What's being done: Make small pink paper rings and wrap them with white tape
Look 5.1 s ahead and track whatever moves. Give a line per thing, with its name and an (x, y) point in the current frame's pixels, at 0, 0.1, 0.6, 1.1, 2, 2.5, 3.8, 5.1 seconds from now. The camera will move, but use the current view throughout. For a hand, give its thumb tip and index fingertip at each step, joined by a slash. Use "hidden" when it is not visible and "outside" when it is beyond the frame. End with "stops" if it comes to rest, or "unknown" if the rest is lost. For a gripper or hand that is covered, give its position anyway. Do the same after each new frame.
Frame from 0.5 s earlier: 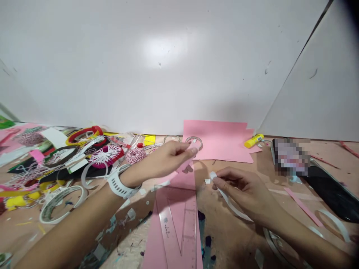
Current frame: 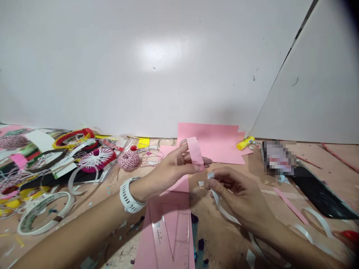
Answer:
pink paper ring: (195, 152) (196, 153) (200, 161) (203, 162) (204, 159) (201, 160) (204, 163) (177, 156)
thin white tape roll: (264, 250) (264, 250) (264, 250) (264, 250) (264, 250) (264, 250) (264, 250) (255, 227)
white tape strip: (219, 204) (220, 202) (223, 189) (223, 200) (227, 194) (223, 188) (216, 190) (220, 182)
left hand: (205, 167)/(207, 148) (205, 168)/(208, 147) (207, 168)/(209, 155) (206, 168)/(205, 159) (203, 165)/(202, 149) (201, 162)/(200, 152) (207, 167)/(214, 158) (229, 213)/(232, 207)
right hand: (210, 183)/(208, 179) (213, 180)/(211, 177) (219, 173)/(219, 163) (211, 183)/(208, 182) (218, 172)/(217, 171) (219, 173)/(218, 173) (212, 176)/(210, 177) (219, 174)/(220, 172)

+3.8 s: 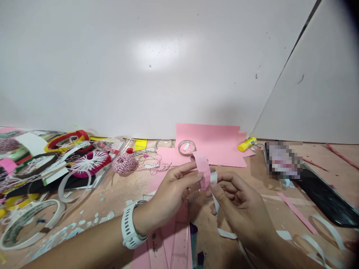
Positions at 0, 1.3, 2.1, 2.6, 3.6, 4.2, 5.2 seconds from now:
pink paper ring: (203, 170) (173, 161) stops
thin white tape roll: (248, 254) (262, 251) (232, 236) (245, 218) (246, 226) (256, 246) (224, 200)
white tape strip: (216, 202) (221, 193) (213, 190) (184, 172) (211, 199) (202, 192) (193, 208)
left hand: (206, 174)/(214, 164) (231, 229)/(235, 220) (218, 198)/(218, 196) (205, 190)/(199, 192) (206, 198)/(200, 206) (202, 187)/(196, 192) (205, 174)/(224, 186)
right hand: (212, 185)/(209, 184) (220, 184)/(221, 181) (218, 173)/(216, 161) (217, 194)/(220, 201) (213, 215)/(213, 211) (208, 207)/(210, 213) (221, 172)/(218, 178)

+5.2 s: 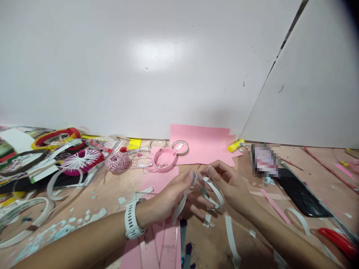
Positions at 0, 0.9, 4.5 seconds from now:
thin white tape roll: (211, 193) (200, 174) (226, 168)
white tape strip: (183, 200) (173, 184) (196, 203)
left hand: (195, 169)/(211, 181) (182, 150)/(200, 166) unknown
right hand: (208, 168)/(206, 175) (210, 188)/(201, 163) (194, 215)/(190, 202)

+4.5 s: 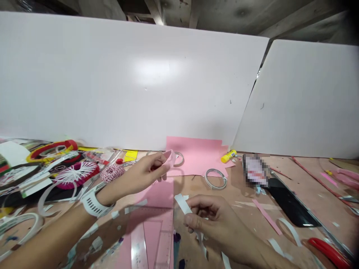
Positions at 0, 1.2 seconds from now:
white tape strip: (187, 212) (196, 197)
right hand: (185, 224)/(182, 212) (193, 193)/(191, 201)

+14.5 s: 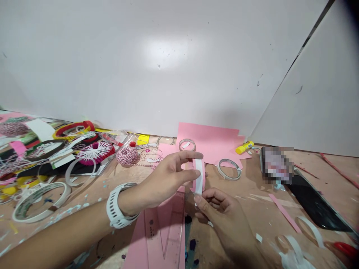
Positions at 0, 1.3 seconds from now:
pink paper ring: (200, 176) (207, 166)
white tape strip: (199, 176) (207, 163)
left hand: (202, 172)/(202, 157) (213, 179)/(214, 177)
right hand: (195, 198)/(197, 204) (206, 183)/(204, 188)

